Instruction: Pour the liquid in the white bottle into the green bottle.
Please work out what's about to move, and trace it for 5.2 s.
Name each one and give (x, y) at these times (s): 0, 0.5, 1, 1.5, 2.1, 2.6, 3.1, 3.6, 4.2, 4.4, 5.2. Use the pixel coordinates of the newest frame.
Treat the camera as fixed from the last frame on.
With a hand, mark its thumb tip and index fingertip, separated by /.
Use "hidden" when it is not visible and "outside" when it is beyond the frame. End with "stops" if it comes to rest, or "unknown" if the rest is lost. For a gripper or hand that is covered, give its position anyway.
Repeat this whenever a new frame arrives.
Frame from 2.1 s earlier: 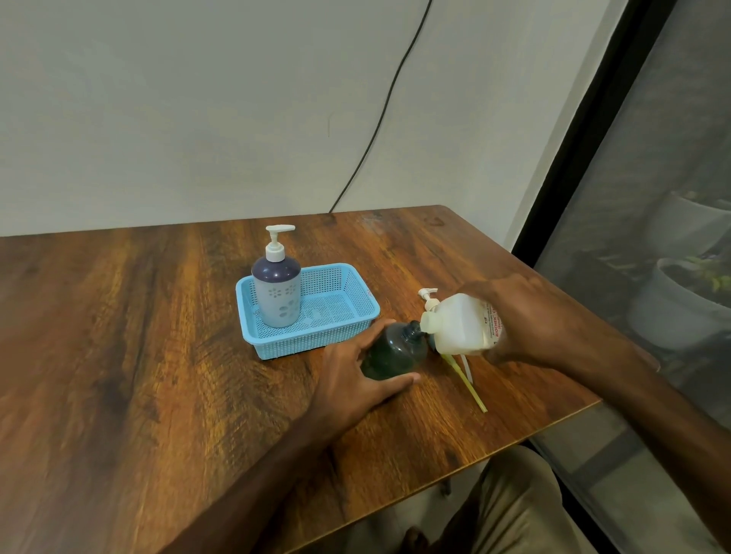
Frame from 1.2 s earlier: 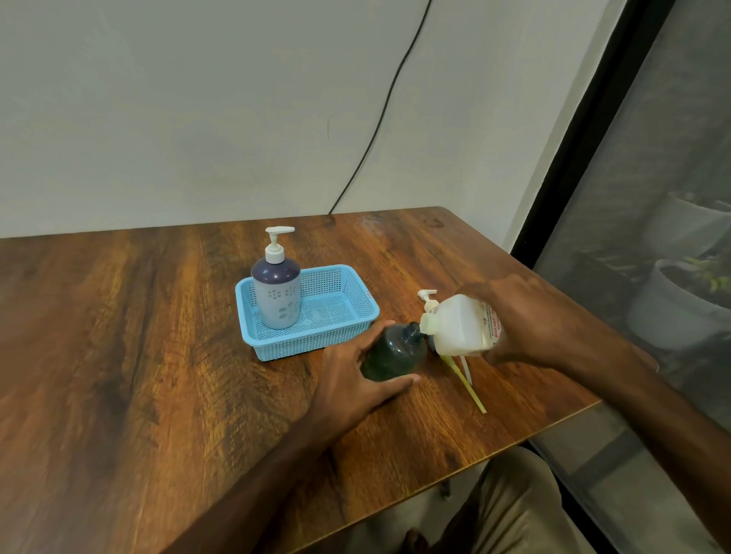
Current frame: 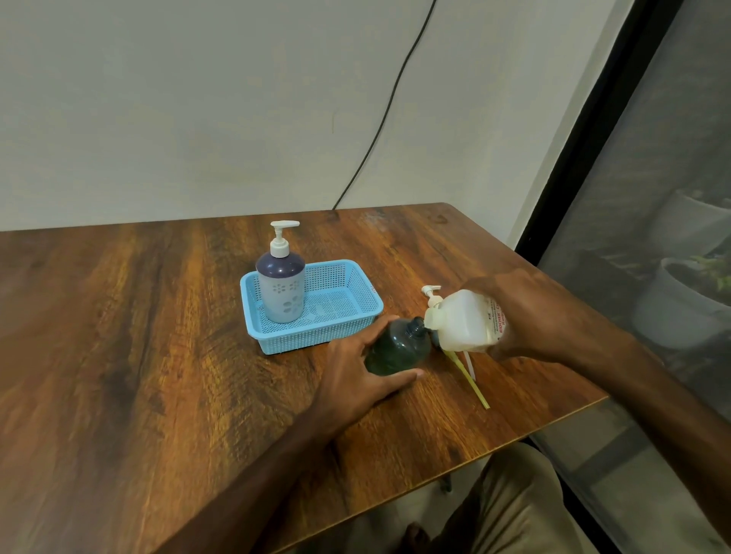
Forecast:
right hand: (484, 353)/(469, 290) (488, 350)/(472, 291) (482, 352)/(465, 284) (481, 352)/(465, 284) (480, 350)/(462, 283) (480, 350)/(463, 281) (482, 348)/(462, 281) (481, 348)/(465, 284) (481, 347)/(458, 279) stops

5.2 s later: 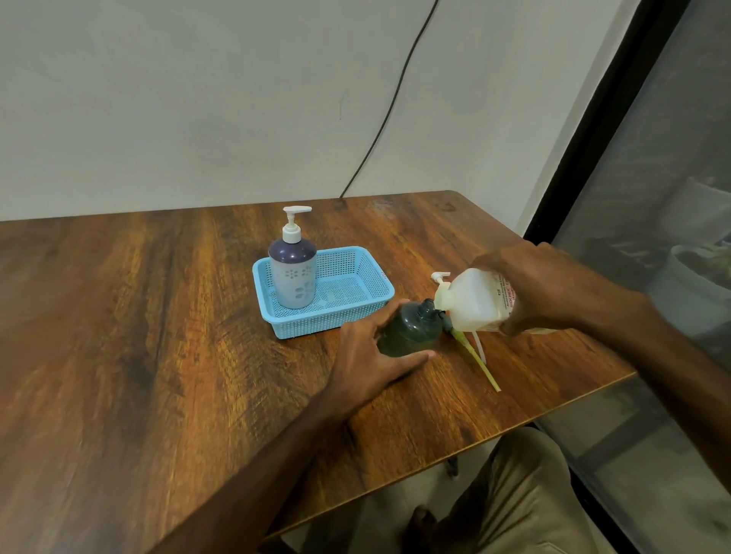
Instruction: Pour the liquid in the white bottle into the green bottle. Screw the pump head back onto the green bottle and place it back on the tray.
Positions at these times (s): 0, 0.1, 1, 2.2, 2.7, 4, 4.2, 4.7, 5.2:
white plastic refill bottle: (485, 300) (485, 300) (486, 300) (487, 301) (486, 302) (521, 301) (544, 303) (531, 306) (538, 297)
left hand: (434, 352)/(414, 298) (434, 352)/(414, 296) (433, 354)/(413, 296) (436, 353)/(416, 296) (434, 353)/(413, 296) (421, 353)/(394, 304) (425, 349)/(392, 300) stops
right hand: (492, 332)/(470, 266) (492, 333)/(472, 266) (495, 330)/(471, 264) (496, 329)/(473, 264) (496, 330)/(472, 264) (501, 318)/(516, 272) (516, 312)/(550, 277) (503, 310)/(547, 285) (538, 307)/(571, 287)

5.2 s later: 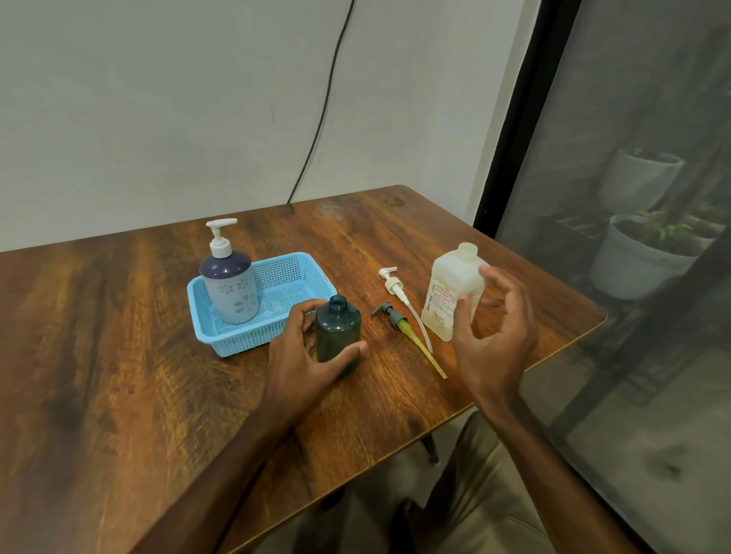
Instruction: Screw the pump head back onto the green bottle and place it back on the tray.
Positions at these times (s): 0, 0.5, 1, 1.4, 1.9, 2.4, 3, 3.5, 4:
green pump head with yellow tube: (405, 328) (390, 317) (385, 281) (354, 234) (342, 229) (338, 235) (337, 288) stops
left hand: (366, 349)/(328, 301) (369, 355)/(329, 302) (362, 343)/(323, 297) (358, 344)/(326, 303) (358, 343)/(328, 303) (357, 344)/(326, 302) (357, 345)/(328, 303) (330, 320)/(314, 281) (350, 308)/(330, 277)
right hand: (462, 294)/(490, 271) (383, 324)/(390, 313) (378, 275)/(381, 249) (364, 224)/(361, 189) (350, 219)/(340, 183) (342, 224)/(336, 192) (338, 301)/(336, 277) (342, 314)/(352, 279) (337, 341)/(349, 297)

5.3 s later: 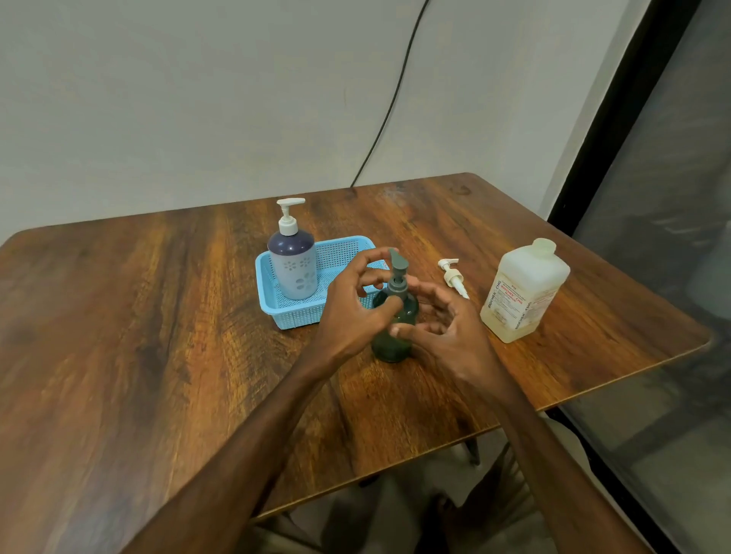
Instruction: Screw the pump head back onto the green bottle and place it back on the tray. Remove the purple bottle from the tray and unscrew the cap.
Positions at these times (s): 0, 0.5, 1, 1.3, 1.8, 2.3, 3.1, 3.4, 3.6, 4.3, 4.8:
dark green bottle: (393, 328) (392, 327) (393, 327) (393, 329) (396, 327) (397, 327) (368, 240) (351, 247) (349, 257) stops
green pump head with yellow tube: (399, 274) (399, 274) (402, 275) (400, 275) (400, 275) (403, 276) (380, 182) (356, 205) (352, 217) (348, 212) (348, 212)
left hand: (399, 298)/(390, 253) (401, 298)/(392, 254) (398, 295)/(394, 261) (416, 291)/(404, 274) (410, 293)/(400, 276) (410, 297)/(411, 285) (289, 265)/(287, 270) (283, 266)/(279, 256) (288, 270)/(274, 257) (268, 269)/(256, 257) (260, 273)/(259, 261)
right hand: (394, 327)/(407, 281) (396, 327)/(408, 282) (397, 328)/(407, 283) (396, 329)/(407, 281) (383, 338)/(404, 287) (394, 336)/(396, 296) (355, 248)/(374, 211) (338, 253)/(356, 225) (336, 262)/(355, 237) (309, 268)/(327, 244) (275, 268)/(304, 232)

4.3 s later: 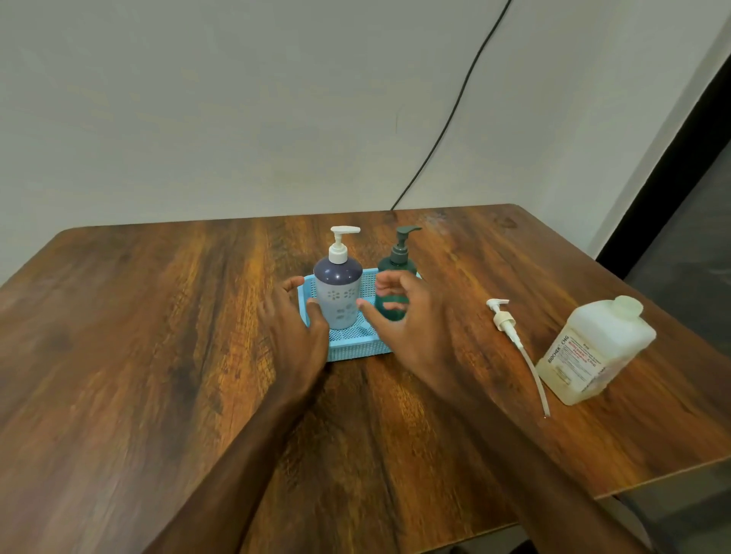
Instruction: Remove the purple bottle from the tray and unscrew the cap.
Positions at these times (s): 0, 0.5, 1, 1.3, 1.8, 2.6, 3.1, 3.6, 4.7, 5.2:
purple and white bottle: (338, 292) (339, 290) (452, 334) (454, 386) (456, 385) (473, 390) (458, 385) (467, 391) (458, 385) (460, 387)
white pump cap of purple bottle: (338, 243) (342, 241) (471, 274) (465, 331) stops
left hand: (313, 298)/(301, 283) (306, 303)/(304, 287) (343, 300)/(336, 282) (464, 343)/(461, 322) (468, 346)/(465, 325) (506, 323)/(475, 317) (457, 346)/(454, 314) (508, 350)/(456, 306) (480, 350)/(458, 325) (473, 353)/(459, 320)
right hand: (360, 303)/(380, 278) (322, 298)/(354, 262) (431, 353)/(473, 290) (432, 400)/(469, 341) (432, 390)/(460, 329) (435, 388)/(468, 329) (431, 390)/(467, 336) (434, 392)/(468, 331) (431, 392)/(466, 340) (429, 389)/(461, 334)

